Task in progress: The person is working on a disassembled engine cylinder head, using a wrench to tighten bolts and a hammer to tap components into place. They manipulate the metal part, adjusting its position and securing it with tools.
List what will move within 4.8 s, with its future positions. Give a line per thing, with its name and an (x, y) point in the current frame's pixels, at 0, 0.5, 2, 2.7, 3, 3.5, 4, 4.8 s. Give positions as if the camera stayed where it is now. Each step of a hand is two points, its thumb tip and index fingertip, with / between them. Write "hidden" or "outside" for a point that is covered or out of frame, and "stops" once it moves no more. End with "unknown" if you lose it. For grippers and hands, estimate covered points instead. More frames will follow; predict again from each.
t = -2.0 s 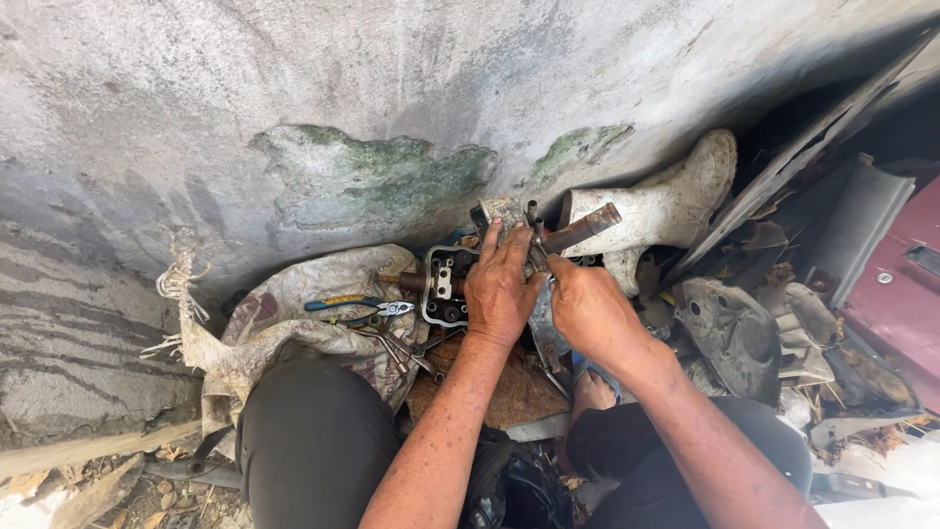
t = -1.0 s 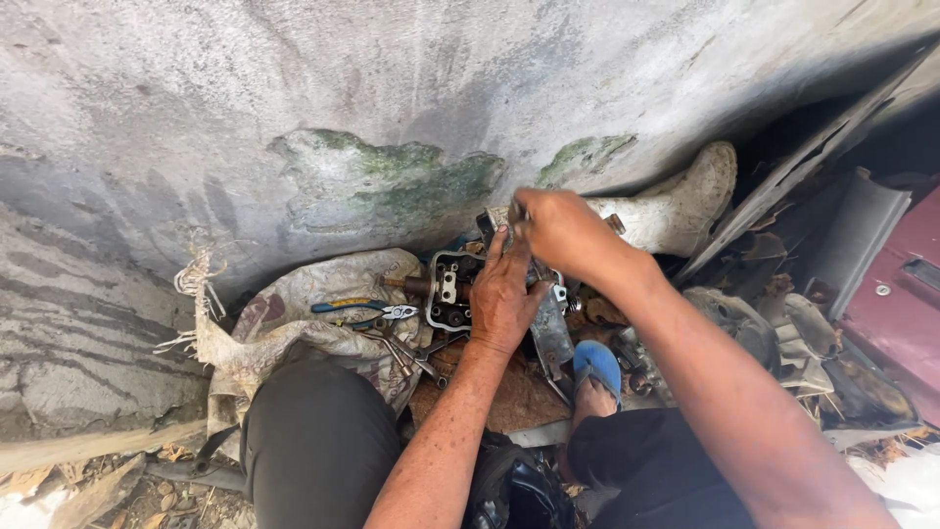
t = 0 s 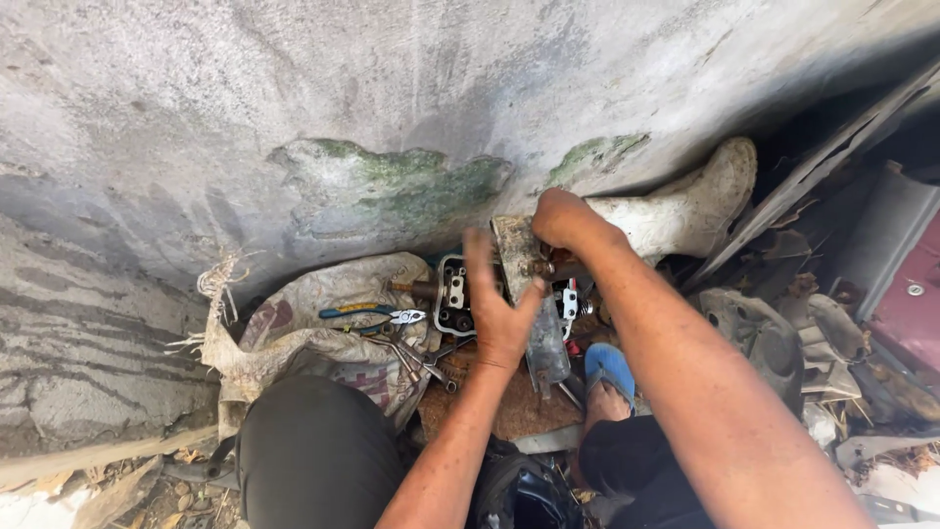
corroded metal engine housing with rusty pipe: (530, 289) (523, 290) (526, 247) (526, 255) (520, 249) (523, 248) stops
steel combination wrench: hidden hidden (582, 325) (564, 327) (549, 332) (562, 275) (564, 222) (592, 252)
left hand: (538, 274)/(483, 227) (515, 233)/(521, 248) (521, 240)/(523, 232) (529, 243)/(529, 244) (526, 242)/(526, 237) (528, 244)/(531, 244) (529, 244)/(532, 246) (531, 243)/(535, 238)
right hand: (534, 224)/(547, 229) (527, 233)/(540, 236) (577, 320)/(569, 306) (555, 331)/(555, 327) (547, 353)/(541, 337) (546, 284)/(550, 274) (565, 208)/(561, 209) (584, 258)/(581, 253)

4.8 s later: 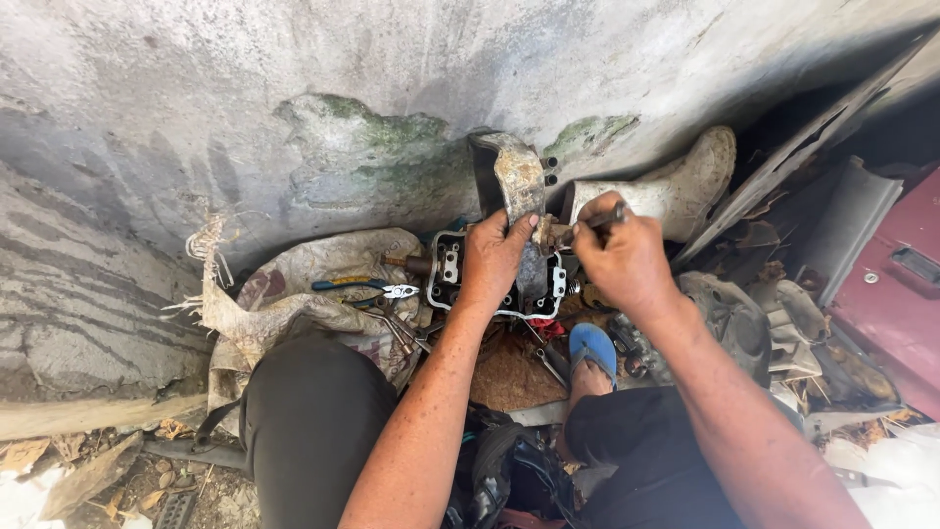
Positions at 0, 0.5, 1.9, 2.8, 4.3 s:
steel combination wrench: (592, 223) (596, 252) (589, 176) (561, 244) (561, 194)
left hand: (532, 216)/(535, 212) (536, 216)/(536, 212) (535, 219)/(538, 216) (529, 226)/(524, 236) (536, 220)/(531, 206)
right hand: (584, 229)/(582, 224) (586, 244)/(584, 239) (573, 188)/(579, 192) (547, 243)/(551, 245) (543, 218)/(560, 215)

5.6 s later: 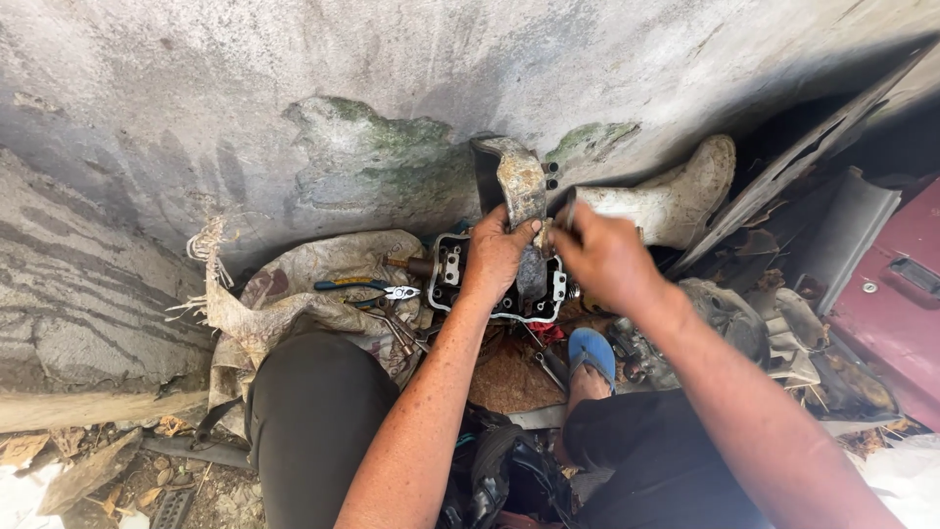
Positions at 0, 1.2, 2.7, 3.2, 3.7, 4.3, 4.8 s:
steel combination wrench: (562, 220) (554, 276) (577, 275) (556, 284) (531, 285) (552, 277) (567, 230)
right hand: (556, 238)/(559, 234) (566, 268)/(554, 262) (560, 265)/(562, 260) (559, 276)/(553, 275) (534, 299)/(543, 287) (544, 274)/(549, 274) (553, 225)/(555, 237)

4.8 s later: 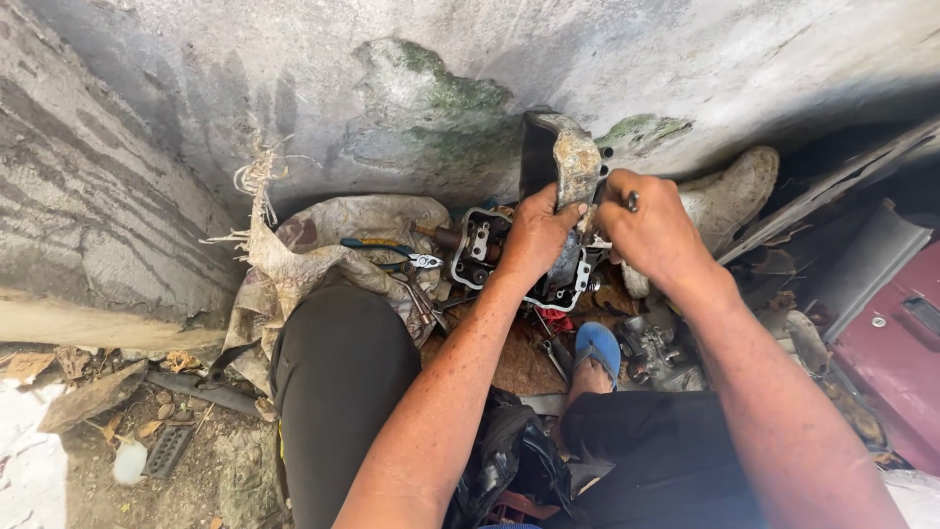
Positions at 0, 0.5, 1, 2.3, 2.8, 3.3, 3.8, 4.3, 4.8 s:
corroded metal engine housing with rusty pipe: (573, 203) (572, 207) (579, 200) (573, 201) (549, 208) (522, 210) (514, 205) stops
steel combination wrench: (618, 216) (622, 182) (646, 207) (629, 190) (694, 219) (630, 284) (556, 253) (538, 233) (538, 236)
left hand: (585, 207)/(588, 189) (581, 209)/(581, 196) (585, 203)/(592, 186) (586, 205)/(590, 192) (554, 213)/(556, 196) (525, 186)/(465, 162) (520, 184)/(465, 158) stops
right hand: (605, 209)/(604, 222) (605, 201)/(600, 207) (626, 207)/(621, 217) (609, 203)/(600, 214) (657, 215)/(649, 213) (615, 334)/(626, 258) (562, 258)/(553, 252) (536, 231)/(550, 230) (537, 234)/(558, 237)

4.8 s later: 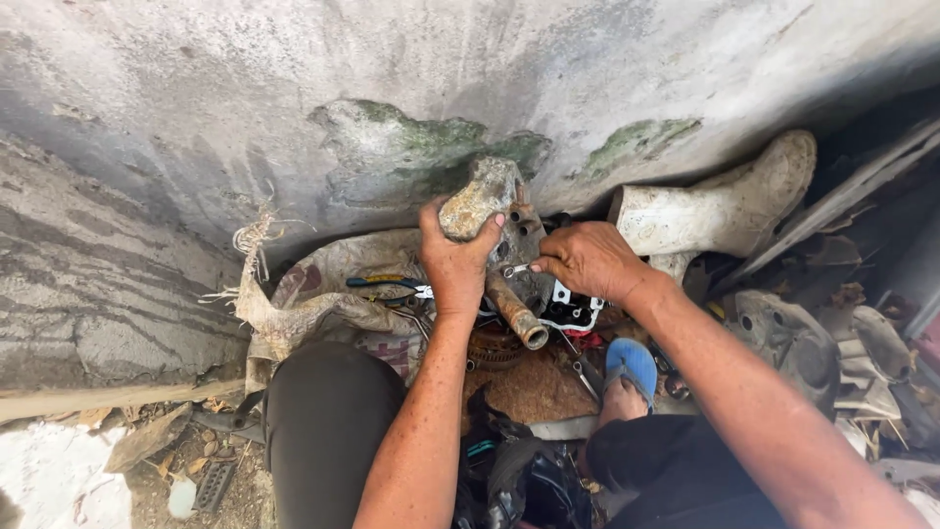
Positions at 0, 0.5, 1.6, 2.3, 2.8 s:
corroded metal engine housing with rusty pipe: (498, 235) (499, 238) (515, 235) (523, 234) (528, 243)
steel combination wrench: (533, 266) (536, 274) hidden hidden (630, 282)
left hand: (499, 219)/(449, 199) (501, 217)/(451, 199) (520, 210)/(470, 191) (519, 216)/(468, 196) (488, 224)/(485, 210)
right hand: (532, 265)/(556, 265) (532, 271)/(550, 280) (548, 298)/(553, 308) (529, 313)/(540, 315) (610, 294)/(601, 311)

